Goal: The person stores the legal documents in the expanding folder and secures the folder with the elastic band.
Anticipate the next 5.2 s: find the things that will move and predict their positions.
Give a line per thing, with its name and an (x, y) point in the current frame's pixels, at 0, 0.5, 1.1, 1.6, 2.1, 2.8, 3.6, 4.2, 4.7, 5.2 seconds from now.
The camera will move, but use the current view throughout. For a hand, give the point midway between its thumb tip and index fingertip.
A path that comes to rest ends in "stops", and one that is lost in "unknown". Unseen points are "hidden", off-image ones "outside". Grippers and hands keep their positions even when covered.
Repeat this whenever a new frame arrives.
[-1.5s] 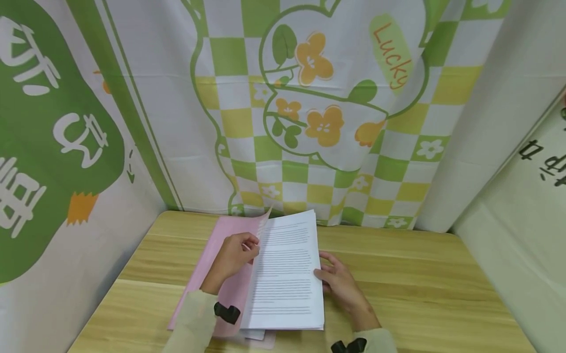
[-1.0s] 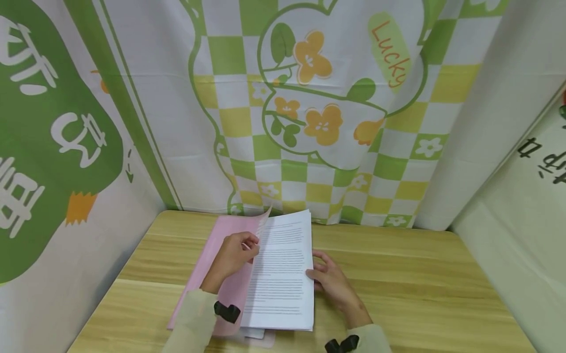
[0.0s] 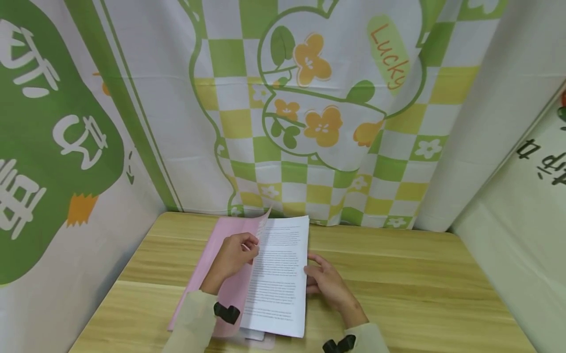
right hand: (307, 260) (305, 263) (306, 266) (301, 265) (300, 265) (291, 264) (283, 263) (279, 264) (275, 264) (272, 263)

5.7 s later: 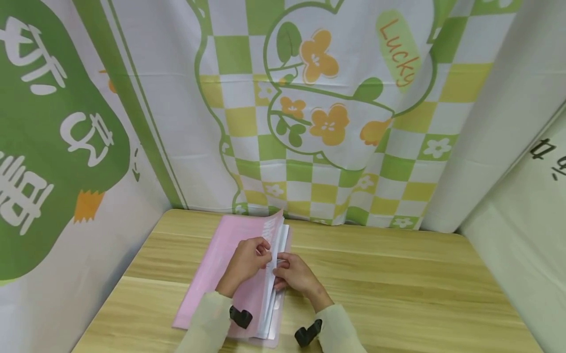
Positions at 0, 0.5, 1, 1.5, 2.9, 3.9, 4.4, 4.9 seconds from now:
left hand: (274, 252) (276, 255) (280, 256) (283, 260) (268, 270) (258, 276) stops
right hand: (276, 262) (280, 264) (292, 264) (295, 266) (290, 267) (289, 263) stops

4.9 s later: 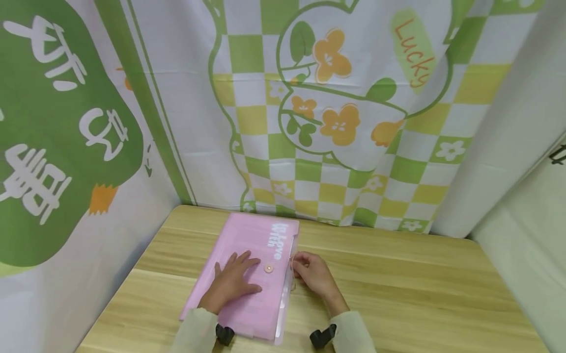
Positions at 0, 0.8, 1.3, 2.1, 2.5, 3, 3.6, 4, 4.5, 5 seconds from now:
right hand: (295, 261) (284, 264) (277, 269) stops

